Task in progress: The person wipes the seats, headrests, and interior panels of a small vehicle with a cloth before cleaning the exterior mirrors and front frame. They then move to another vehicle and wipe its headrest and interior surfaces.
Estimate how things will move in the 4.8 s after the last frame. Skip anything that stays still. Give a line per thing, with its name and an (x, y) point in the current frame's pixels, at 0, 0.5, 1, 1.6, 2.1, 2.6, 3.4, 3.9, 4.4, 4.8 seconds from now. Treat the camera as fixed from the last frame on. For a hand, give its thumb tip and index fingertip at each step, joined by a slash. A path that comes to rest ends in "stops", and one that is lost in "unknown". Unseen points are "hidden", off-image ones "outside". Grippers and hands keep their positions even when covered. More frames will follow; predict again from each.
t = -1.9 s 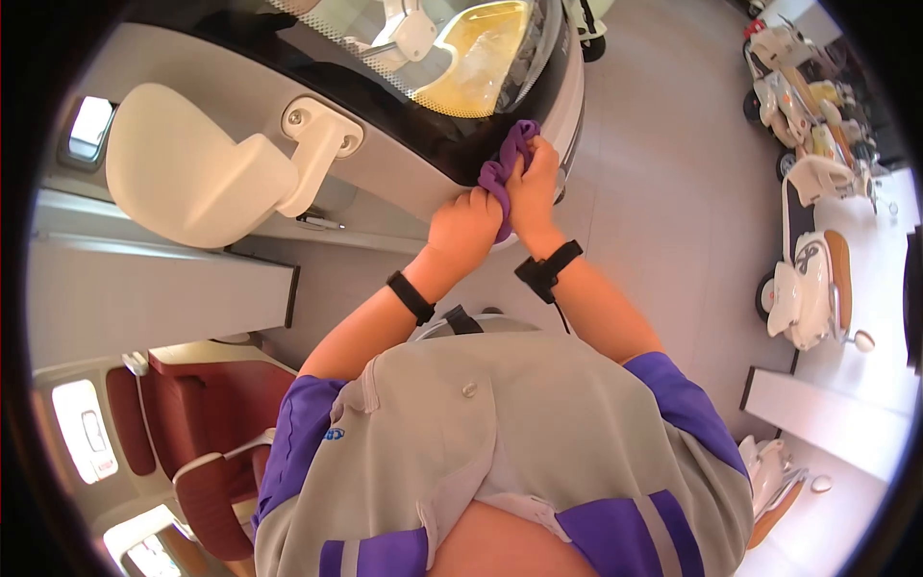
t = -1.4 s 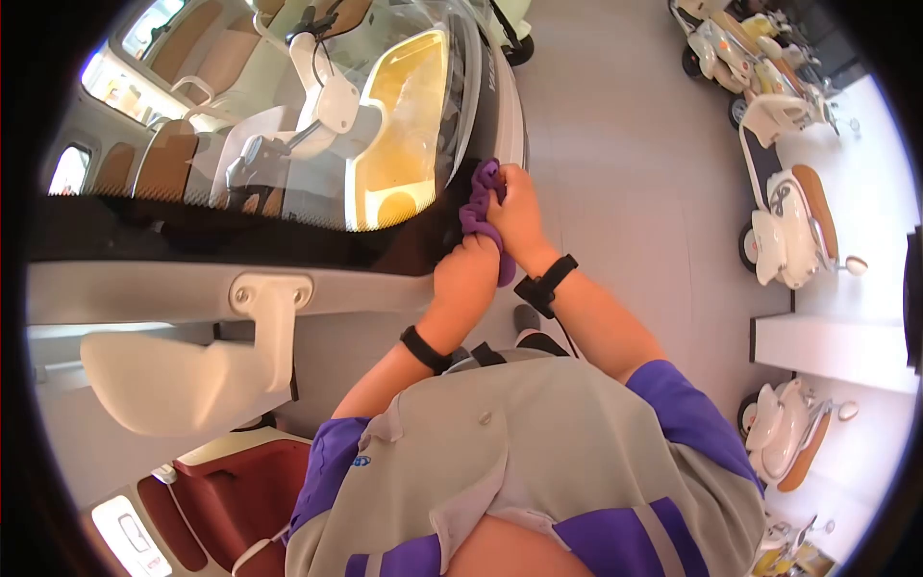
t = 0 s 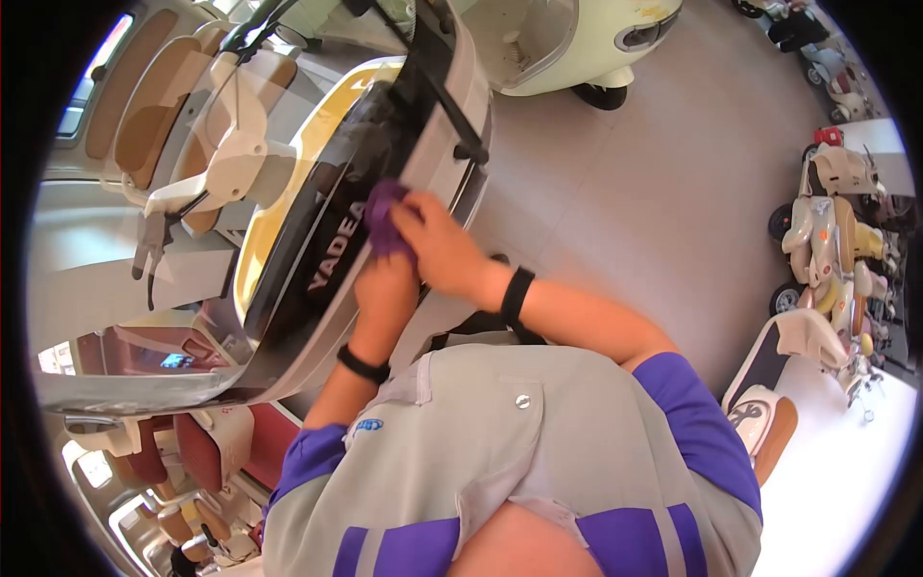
purple cloth: (385, 219) (438, 49) outside outside hidden hidden hidden hidden hidden hidden
left hand: (409, 263)/(400, 256) (464, 99)/(463, 93) (453, 8)/outside outside unknown
right hand: (405, 237)/(390, 205) (451, 59)/(439, 21) outside outside unknown

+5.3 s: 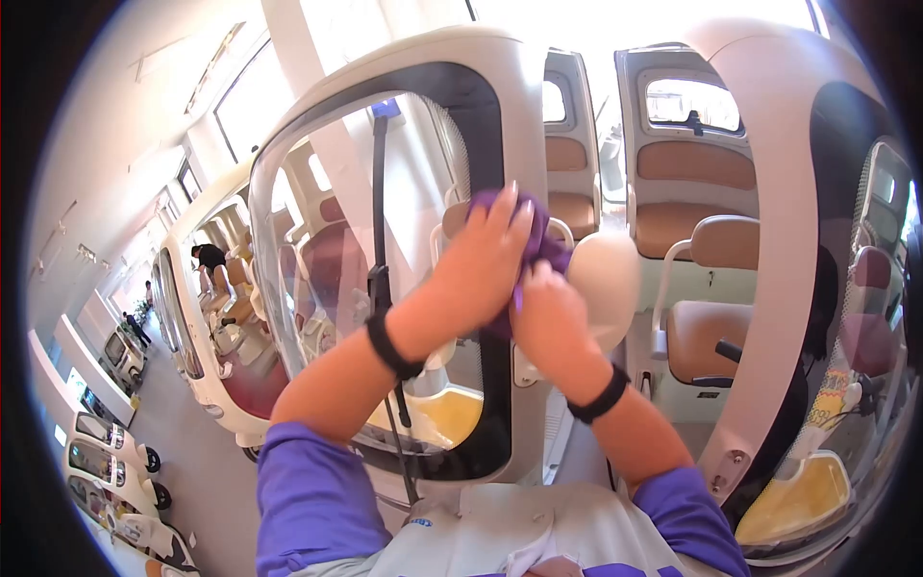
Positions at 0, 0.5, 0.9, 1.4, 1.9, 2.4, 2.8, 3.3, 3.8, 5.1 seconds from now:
purple cloth: (522, 245) (511, 150) (525, 108) (535, 132) (484, 276) (495, 384) (530, 443) (753, 406) (833, 359) (843, 212)
left hand: (511, 255)/(526, 208) (501, 156)/(510, 105) (524, 134)/(502, 73) (534, 121)/(528, 82) (520, 238)/(530, 232) (505, 389)/(519, 368) (526, 458)/(542, 445) (702, 437)/(730, 412) (820, 338)/(856, 311) (830, 190)/(813, 118)
right hand: (518, 314)/(523, 298) (507, 239)/(525, 186) (494, 172)/(504, 162) (512, 208)/(511, 169) (509, 294)/(503, 286) (520, 420)/(513, 411) (556, 469)/(552, 462) (746, 454)/(774, 422) (846, 339)/(895, 305) (851, 205)/(879, 146)

